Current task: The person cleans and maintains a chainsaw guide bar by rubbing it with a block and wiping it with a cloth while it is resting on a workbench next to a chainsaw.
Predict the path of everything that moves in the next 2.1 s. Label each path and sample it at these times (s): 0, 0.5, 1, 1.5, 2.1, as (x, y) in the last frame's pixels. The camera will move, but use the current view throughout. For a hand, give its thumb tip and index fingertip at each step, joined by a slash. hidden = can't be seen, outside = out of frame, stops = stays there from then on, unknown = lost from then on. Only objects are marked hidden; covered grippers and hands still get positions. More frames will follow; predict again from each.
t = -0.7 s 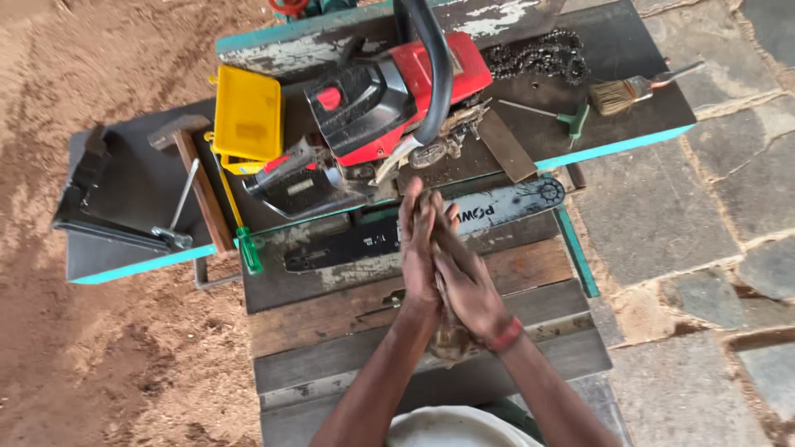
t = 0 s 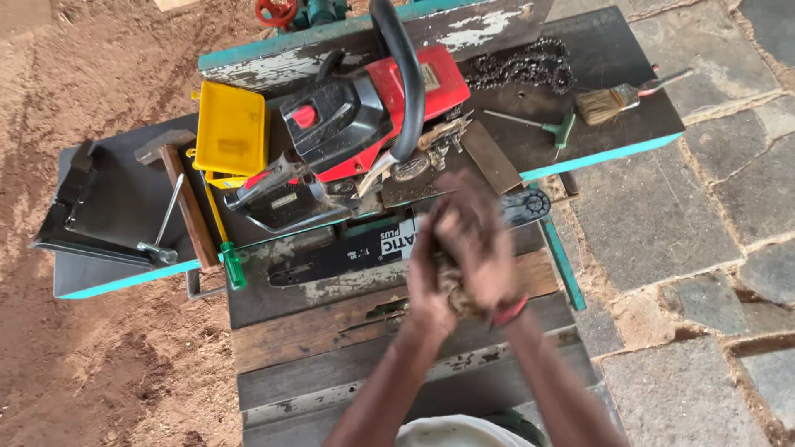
dirty brown cloth: (453, 257) (491, 227) (495, 172) (515, 62) (515, 62)
Powermatic chainsaw guide bar: (406, 240) (406, 240) (406, 240) (401, 238) (456, 242)
left hand: (419, 223)/(451, 206) (450, 191)/(454, 169) (483, 207)/(502, 199) (392, 258)/(375, 215) (403, 262)/(397, 259)
right hand: (450, 212)/(455, 192) (499, 184)/(491, 165) (491, 116)/(486, 123) (553, 136)/(552, 141) (559, 223)/(568, 202)

